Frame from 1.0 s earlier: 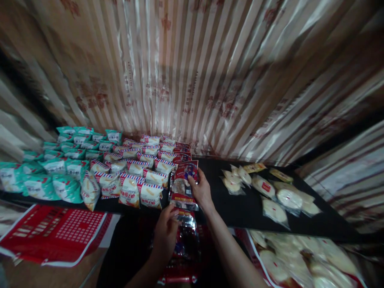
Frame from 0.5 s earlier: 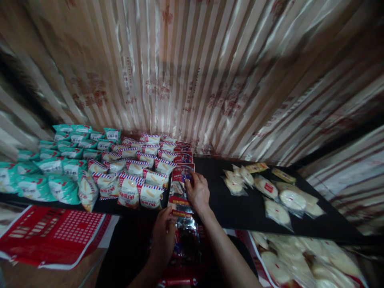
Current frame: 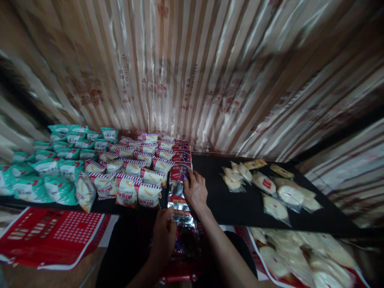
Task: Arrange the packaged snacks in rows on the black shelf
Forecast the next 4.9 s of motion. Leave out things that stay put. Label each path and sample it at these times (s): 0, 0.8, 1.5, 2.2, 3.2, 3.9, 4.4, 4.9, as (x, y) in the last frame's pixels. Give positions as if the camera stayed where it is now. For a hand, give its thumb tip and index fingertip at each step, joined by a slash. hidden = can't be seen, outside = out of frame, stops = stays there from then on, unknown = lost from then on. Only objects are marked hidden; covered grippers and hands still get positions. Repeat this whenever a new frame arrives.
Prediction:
red and silver foil snack packet: hidden (171, 247) (172, 243) (174, 239) (183, 237) (195, 210) (207, 234) (200, 220)
left hand: (171, 220)/(175, 209) (164, 264)/(170, 262) (174, 245)/(172, 242) (168, 244)/(175, 245) (162, 247)/(158, 222) (201, 267)/(195, 233) (206, 263)/(208, 252) (186, 241)/(185, 218)
right hand: (187, 179)/(188, 170) (181, 253)/(176, 250) (183, 240)/(179, 233) (183, 245)/(177, 229) (195, 286)/(188, 266) (197, 273)/(196, 237) (220, 258)/(216, 241) (210, 236)/(211, 226)

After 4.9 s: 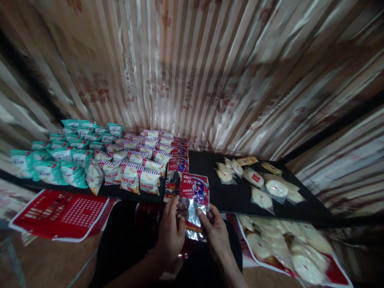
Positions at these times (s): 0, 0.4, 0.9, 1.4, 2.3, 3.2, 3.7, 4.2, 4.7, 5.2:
red and silver foil snack packet: (194, 206) (189, 168) (182, 147) stops
red and silver foil snack packet: hidden hidden hidden hidden hidden hidden hidden hidden (172, 246) (191, 240)
left hand: (180, 216)/(180, 198) (186, 193)/(189, 176) (187, 168)/(186, 156) (186, 159)/(184, 150) (188, 160)/(187, 151) unknown
right hand: (200, 209)/(201, 205) (191, 167)/(197, 161) (185, 147)/(185, 144) (184, 143)/(184, 143) (188, 144)/(187, 143) unknown

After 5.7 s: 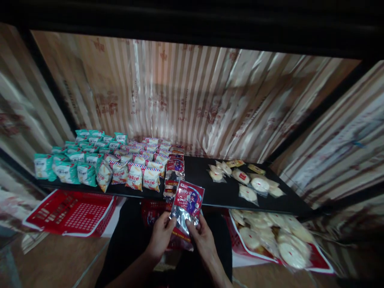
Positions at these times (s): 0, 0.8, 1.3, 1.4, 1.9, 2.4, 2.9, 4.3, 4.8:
red and silver foil snack packet: (187, 209) (182, 155) (177, 149) stops
left hand: (175, 217)/(176, 219) (186, 180)/(186, 169) (182, 168)/(180, 160) (181, 168)/(180, 160) (180, 167)/(179, 159) (180, 168)/(179, 161) (184, 194)/(192, 192) (170, 221)/(166, 223) unknown
right hand: (188, 219)/(188, 211) (185, 159)/(189, 155) (180, 153)/(182, 149) (179, 153)/(182, 149) (179, 153)/(181, 150) (178, 154)/(179, 151) (196, 174)/(195, 172) unknown

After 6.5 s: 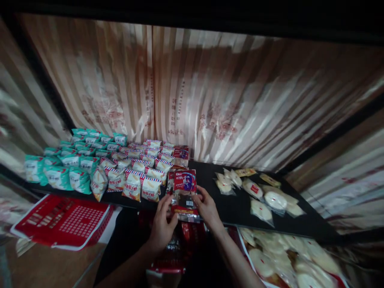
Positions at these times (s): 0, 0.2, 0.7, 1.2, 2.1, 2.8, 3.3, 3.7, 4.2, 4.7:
red and silver foil snack packet: (184, 194) (187, 179) (182, 164) (181, 166) stops
left hand: (175, 214)/(174, 198) (181, 207)/(183, 193) (180, 192)/(181, 178) (179, 191)/(182, 179) (186, 188)/(187, 178) (177, 222)/(185, 219) (162, 234)/(162, 237) (160, 229)/(159, 230) (160, 229)/(161, 232) (165, 232)/(164, 233)
right hand: (192, 192)/(193, 187) (192, 177)/(194, 172) (187, 164)/(188, 158) (185, 166)/(186, 161) (178, 163)/(179, 157) (199, 203)/(198, 198) (170, 240)/(168, 233) (169, 243)/(167, 230) unknown

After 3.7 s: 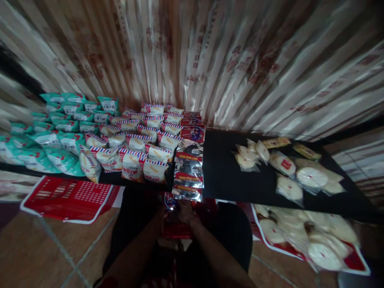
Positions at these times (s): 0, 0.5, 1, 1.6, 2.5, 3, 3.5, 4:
red and silver foil snack packet: (170, 205) (173, 209) (171, 205) (171, 223) (205, 191) (194, 161) (200, 158) (194, 146)
left hand: (168, 201)/(168, 201) (169, 200)/(170, 202) (174, 208)/(173, 208) (170, 240)/(173, 235) (196, 219)/(190, 197) (184, 195)/(189, 180) (185, 187)/(191, 176) (186, 176)/(186, 164)

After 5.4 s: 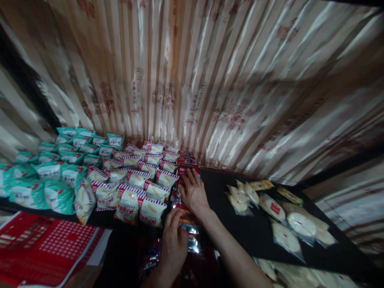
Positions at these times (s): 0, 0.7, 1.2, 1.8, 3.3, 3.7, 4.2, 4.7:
red and silver foil snack packet: (187, 186) (182, 186) (180, 194) (183, 196) (202, 202) (201, 220) (209, 227) (208, 239)
white snack bag with striped edge: (152, 212) (152, 212) (152, 212) (152, 212) (152, 212) (152, 212) (152, 212) (137, 239)
left hand: (179, 228)/(182, 211) (177, 226)/(182, 213) (177, 233)/(182, 215) (179, 242)/(184, 220) (181, 240)/(179, 216) (190, 248)/(194, 225) (200, 260)/(205, 243) (184, 223)/(182, 204)
right hand: (181, 185)/(181, 176) (178, 180)/(178, 171) (183, 183)/(179, 176) (193, 202)/(192, 191) (218, 197)/(212, 191) (214, 214)/(209, 205) (216, 239)/(220, 217) (219, 250)/(218, 227)

